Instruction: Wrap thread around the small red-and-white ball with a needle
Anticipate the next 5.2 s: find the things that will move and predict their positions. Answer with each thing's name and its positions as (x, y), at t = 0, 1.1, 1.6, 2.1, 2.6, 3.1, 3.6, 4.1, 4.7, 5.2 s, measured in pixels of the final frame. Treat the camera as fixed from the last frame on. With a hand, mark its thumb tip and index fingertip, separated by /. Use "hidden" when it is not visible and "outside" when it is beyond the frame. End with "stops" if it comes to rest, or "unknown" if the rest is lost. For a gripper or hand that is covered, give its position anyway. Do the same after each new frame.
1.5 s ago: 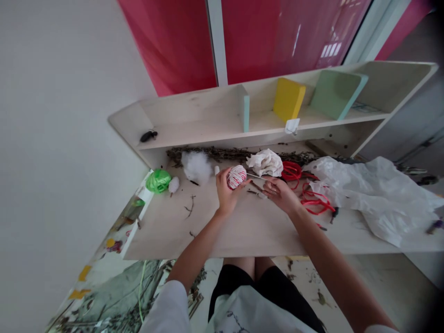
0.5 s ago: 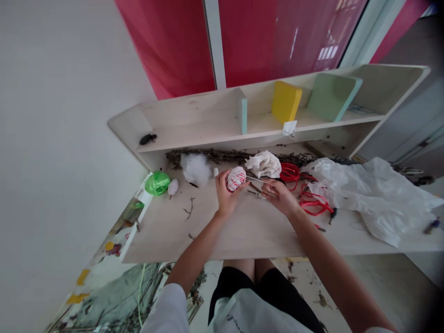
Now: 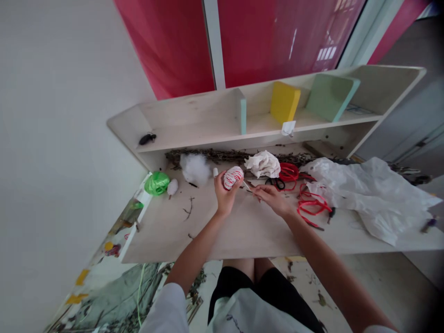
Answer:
red-and-white thread ball: (233, 178) (236, 181) (232, 179) (237, 178) (246, 190) (252, 195) (250, 196) (244, 183) (243, 182) (240, 180)
dark-tipped needle on thread: (251, 191) (253, 197) (255, 204) (254, 203) hidden hidden hidden hidden hidden hidden
left hand: (240, 180)/(227, 171) (223, 174)/(236, 174) (218, 173)/(231, 171) (225, 172)/(237, 171) (239, 182)/(244, 181) (255, 205)/(250, 190) (250, 207)/(251, 187) (245, 192)/(242, 173) (243, 191)/(240, 172) (248, 187)/(235, 173)
right hand: (253, 190)/(255, 197) (252, 188)/(256, 196) (252, 188)/(254, 196) (253, 187)/(256, 195) (255, 186)/(260, 194) (259, 182)/(265, 190) (262, 179)/(268, 189) (256, 186)/(258, 194) (253, 192)/(256, 199) (255, 189)/(255, 196)

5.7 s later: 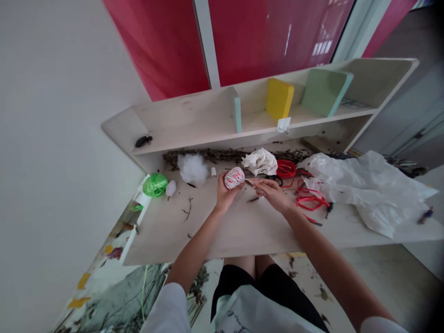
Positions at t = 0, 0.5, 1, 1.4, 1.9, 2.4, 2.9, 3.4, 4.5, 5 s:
red-and-white thread ball: (234, 178) (233, 177) (233, 178) (234, 177) (240, 183) (230, 178) (233, 179) (232, 180) (247, 193) (242, 187)
dark-tipped needle on thread: (254, 199) (254, 197) (251, 200) (251, 200) (249, 198) (248, 196) (247, 194) (247, 197) (265, 206) (250, 206)
left hand: (244, 183)/(230, 173) (243, 183)/(229, 172) (242, 182)/(229, 175) (242, 183)/(232, 175) (242, 179)/(243, 178) (221, 171)/(232, 171) (224, 171)/(231, 170) (221, 170)/(233, 170) (253, 204)/(249, 181) (249, 189)/(243, 178)
right hand: (256, 182)/(255, 189) (256, 182)/(255, 189) (247, 189)/(250, 196) (246, 190)/(249, 198) (245, 192)/(250, 199) (253, 183)/(255, 191) (256, 179)/(256, 187) (250, 185)/(252, 192) (254, 183)/(255, 190) (254, 183)/(255, 189)

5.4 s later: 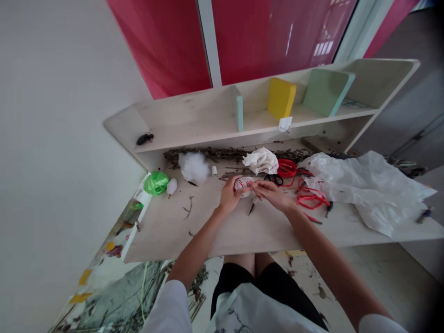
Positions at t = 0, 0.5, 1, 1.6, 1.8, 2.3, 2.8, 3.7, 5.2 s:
left hand: (246, 185)/(241, 177) (244, 181)/(244, 174) stops

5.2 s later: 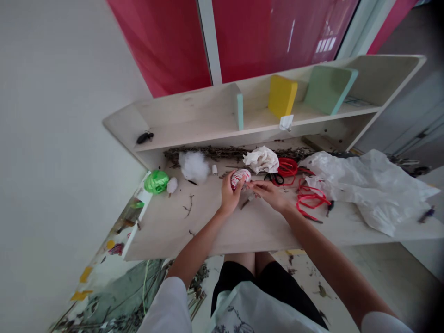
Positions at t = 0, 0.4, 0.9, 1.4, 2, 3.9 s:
red-and-white thread ball: (241, 179) (241, 179) (243, 181) (231, 178) (234, 180) (246, 193)
left hand: (242, 180)/(236, 172) (242, 180)/(237, 172) (246, 180)/(240, 177) (220, 168)/(231, 169) (223, 169)/(238, 172) (249, 190)/(247, 183)

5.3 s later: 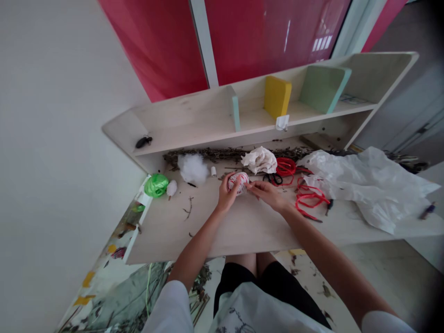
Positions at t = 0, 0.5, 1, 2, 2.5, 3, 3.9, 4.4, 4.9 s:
red-and-white thread ball: (239, 182) (239, 183) (240, 186) (230, 181) (244, 202) (245, 191) (240, 183) (237, 181) (231, 179)
dark-tipped needle on thread: hidden hidden hidden (251, 201) (258, 198) (265, 195) hidden hidden (257, 207)
left hand: (239, 179)/(237, 174) (238, 177)/(236, 175) (238, 177)/(240, 177) (221, 171)/(233, 170) (245, 195)/(246, 194) (254, 193)/(248, 180) (244, 182)/(238, 176) (239, 180)/(234, 174) unknown

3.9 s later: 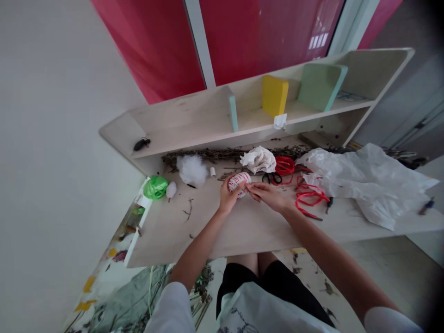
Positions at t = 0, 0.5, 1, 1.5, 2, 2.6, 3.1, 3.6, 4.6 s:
red-and-white thread ball: (239, 183) (236, 181) (229, 180) (223, 178) (230, 182) (247, 195) (240, 187) (239, 185) (237, 182)
right hand: (247, 185)/(252, 195) (244, 189)/(247, 201) (243, 191)/(245, 203) (245, 186)/(247, 194) (248, 183)/(251, 191) (254, 177)/(260, 186) (252, 181)/(255, 188) (253, 180)/(254, 188) (249, 183)/(251, 191)

